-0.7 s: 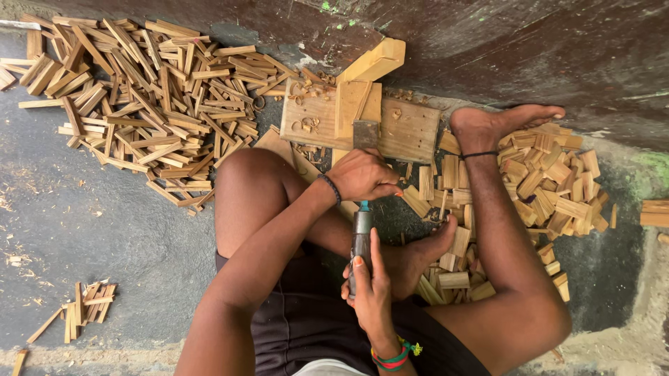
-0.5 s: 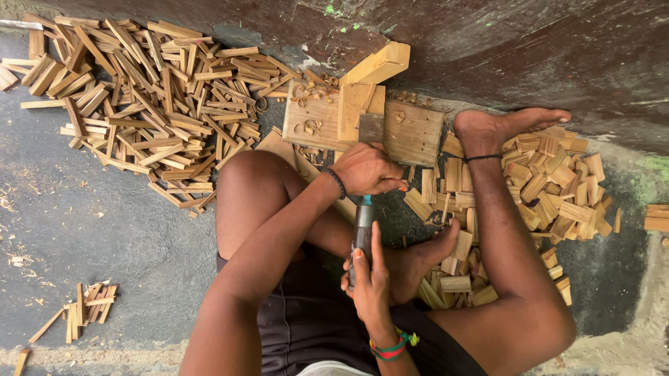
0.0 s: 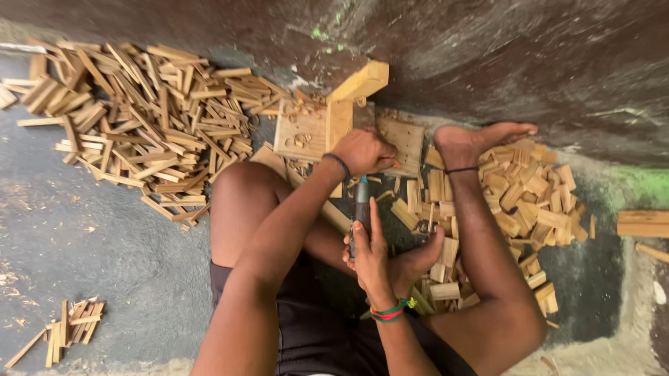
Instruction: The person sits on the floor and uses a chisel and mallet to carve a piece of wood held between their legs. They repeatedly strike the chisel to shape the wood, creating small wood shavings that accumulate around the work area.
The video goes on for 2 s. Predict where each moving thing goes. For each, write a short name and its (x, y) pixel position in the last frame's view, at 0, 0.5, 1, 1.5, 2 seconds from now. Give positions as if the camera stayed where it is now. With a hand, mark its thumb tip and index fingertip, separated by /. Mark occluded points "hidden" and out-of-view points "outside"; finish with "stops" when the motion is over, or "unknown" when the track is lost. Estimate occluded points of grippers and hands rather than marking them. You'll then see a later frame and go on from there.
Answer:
wide chisel with teal blade: (363, 185) (420, 196) (375, 208) stops
left hand: (395, 162)/(381, 157) (351, 158)/(338, 129) (341, 159)/(338, 122) (355, 140)/(333, 125) (346, 128)/(332, 131)
right hand: (356, 224)/(371, 199) (416, 235)/(423, 215) (376, 248)/(386, 225) stops

